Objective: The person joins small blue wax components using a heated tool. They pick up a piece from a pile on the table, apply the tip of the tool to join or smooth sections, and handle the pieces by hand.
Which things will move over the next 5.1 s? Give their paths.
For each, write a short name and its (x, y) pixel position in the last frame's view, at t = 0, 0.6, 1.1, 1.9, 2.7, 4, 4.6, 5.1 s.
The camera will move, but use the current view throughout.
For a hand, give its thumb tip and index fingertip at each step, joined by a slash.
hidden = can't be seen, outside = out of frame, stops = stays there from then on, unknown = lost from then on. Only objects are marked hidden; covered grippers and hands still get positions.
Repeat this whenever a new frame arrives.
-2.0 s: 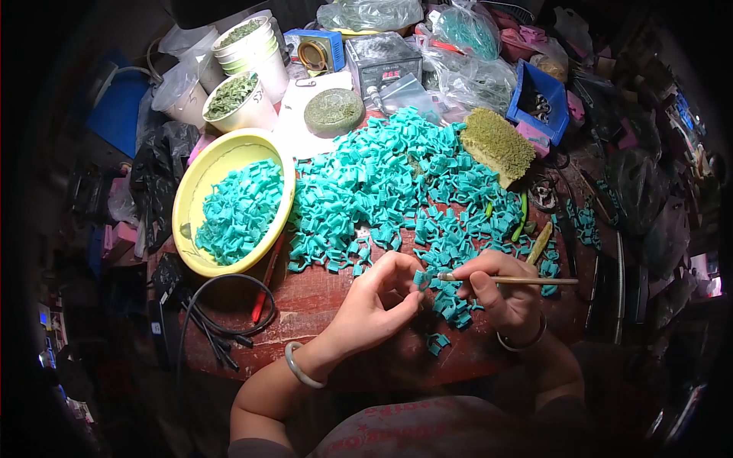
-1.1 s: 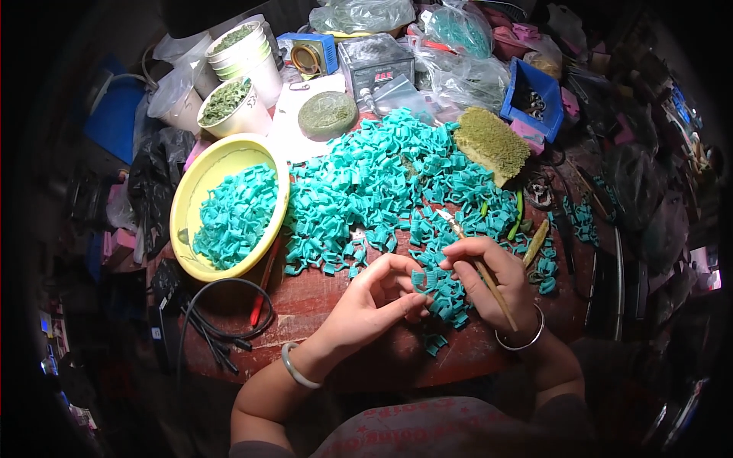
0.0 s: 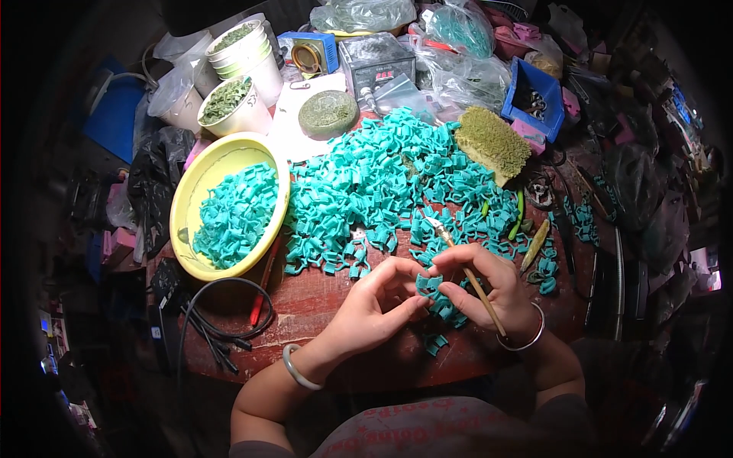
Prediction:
small turquoise wax piece: (428, 285) (418, 279) (418, 279) (418, 280) (417, 282) (425, 285) (416, 270) (412, 271)
wooden-handled craft knife: (468, 273) (506, 289) (505, 288) (505, 287) (505, 288) (520, 301) (579, 248) (544, 299)
black soldering iron: (562, 228) (562, 228) (562, 228) (562, 228) (562, 228) (562, 228) (570, 221) (516, 263)
left hand: (424, 302)/(426, 276) (416, 299)/(415, 274) (415, 298)/(416, 274) (413, 298)/(416, 275) (414, 299)/(416, 274) (422, 304)/(427, 276) (409, 282)/(415, 272) (408, 279)/(415, 267)
right hand: (445, 290)/(440, 261) (467, 282)/(460, 278) (466, 279)/(458, 280) (466, 278)/(459, 280) (466, 279)/(459, 282) (488, 284)/(478, 274) (564, 225)/(571, 223) (525, 271)/(539, 252)

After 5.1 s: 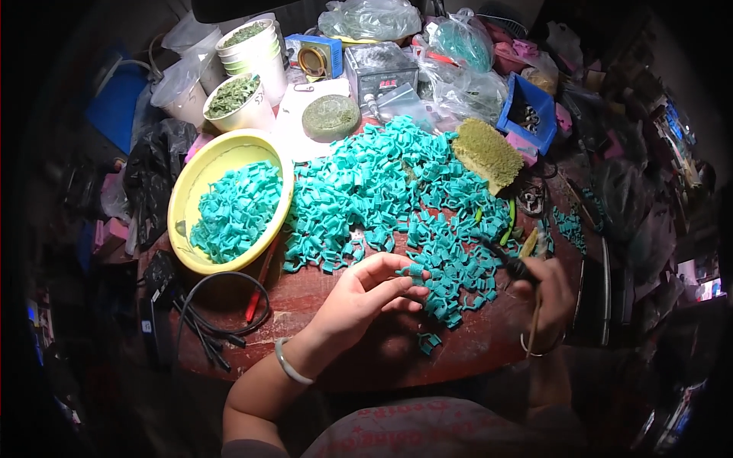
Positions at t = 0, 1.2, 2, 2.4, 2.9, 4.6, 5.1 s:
wooden-handled craft knife: (537, 300) (511, 297) (497, 307) (520, 294) (511, 303) stops
black soldering iron: (512, 264) (481, 283) (464, 292) (495, 277) (479, 286) stops
left hand: (408, 278)/(414, 267) (412, 284)/(413, 268) stops
right hand: (519, 274)/(533, 257) (483, 297)/(495, 279) (467, 308)/(479, 290) (493, 293)/(503, 273) (476, 304)/(494, 281) (470, 306)/(493, 286) (472, 307)/(495, 286)

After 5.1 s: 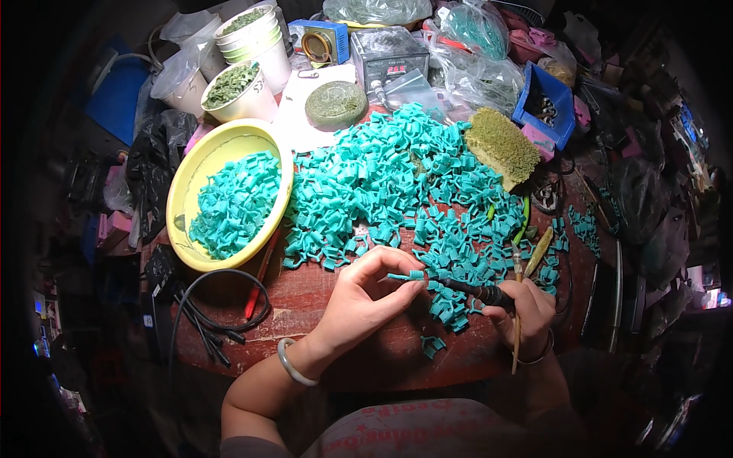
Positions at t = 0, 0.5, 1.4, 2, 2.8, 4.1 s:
small turquoise wax piece: (411, 276) (411, 270) (422, 289) (421, 295) stops
wooden-handled craft knife: (519, 308) (521, 308) (524, 290) stops
black soldering iron: (486, 294) (491, 291) (516, 292) (506, 295) (502, 296) (508, 299)
left hand: (417, 290)/(416, 273) (414, 281)/(409, 257) (426, 300)/(428, 280) (427, 304)/(432, 288) stops
right hand: (478, 311)/(503, 289) (482, 307)/(506, 286) (468, 296)/(472, 280) (468, 298)/(464, 291) (465, 300)/(462, 293) (471, 296)/(469, 291)

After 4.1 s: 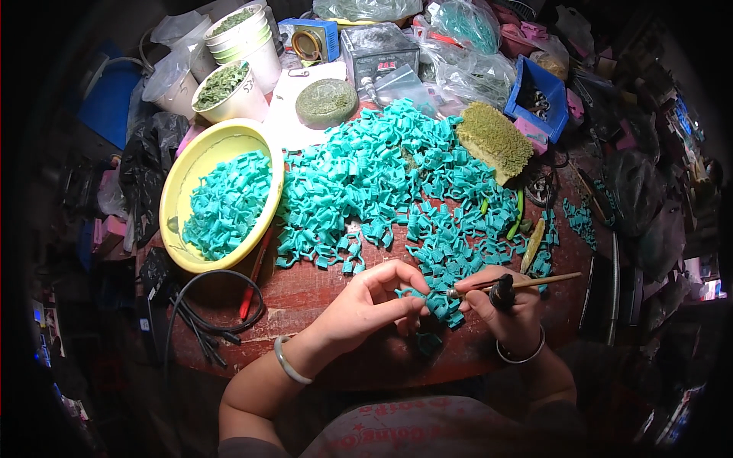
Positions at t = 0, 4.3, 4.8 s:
small turquoise wax piece: (411, 293) hidden (399, 277)
wooden-handled craft knife: (515, 285) (504, 305) (506, 305)
black soldering iron: (503, 293) (473, 290) (476, 289)
right hand: (465, 291)/(463, 286) (466, 307)/(487, 284) (469, 305)/(488, 284)

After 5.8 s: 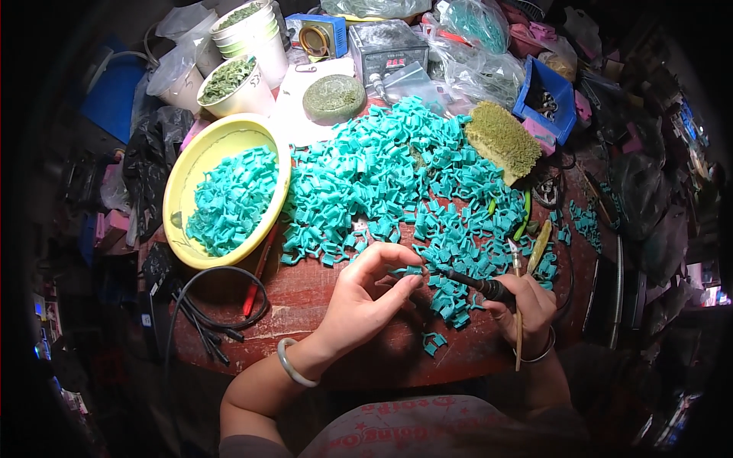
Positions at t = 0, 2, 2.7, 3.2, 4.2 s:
small turquoise wax piece: (410, 270) hidden (412, 274) (409, 271) (413, 289)
wooden-handled craft knife: (519, 303) (519, 307) (545, 270) (532, 300) (512, 307)
black soldering iron: (488, 287) (489, 293) (546, 223) (506, 274) (476, 296)
right hand: (480, 303)/(501, 282) (478, 308)/(500, 284) (551, 242)/(558, 225) (504, 290)/(518, 266) (476, 311)/(492, 285)

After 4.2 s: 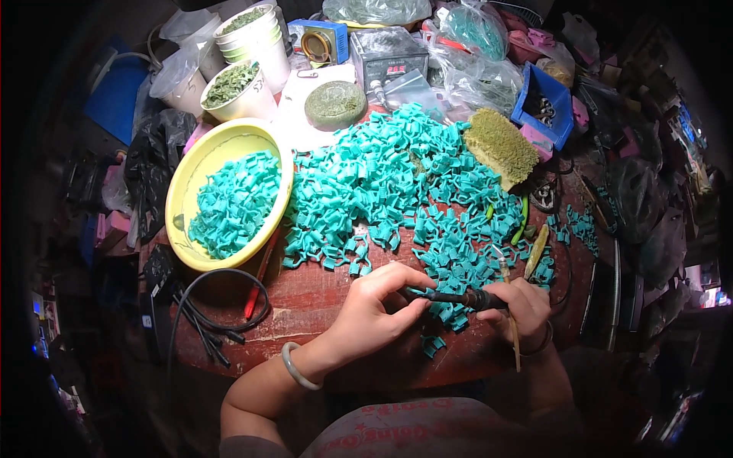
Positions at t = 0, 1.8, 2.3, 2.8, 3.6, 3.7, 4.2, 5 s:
small turquoise wax piece: (412, 292) hidden (412, 277) (411, 277) (411, 270) (411, 270) (413, 273) (413, 276)
wooden-handled craft knife: (510, 310) (519, 305) (518, 305) (517, 305) (523, 303) (523, 303) (523, 303) (541, 276)
black soldering iron: (474, 299) (485, 292) (483, 292) (482, 292) (492, 284) (492, 284) (491, 284) (542, 226)
right hand: (474, 314)/(491, 289) (481, 306)/(501, 286) (479, 306)/(500, 287) (480, 305)/(500, 287) (487, 302)/(508, 281) (487, 302)/(508, 281) (486, 302)/(506, 282) (544, 243)/(552, 226)

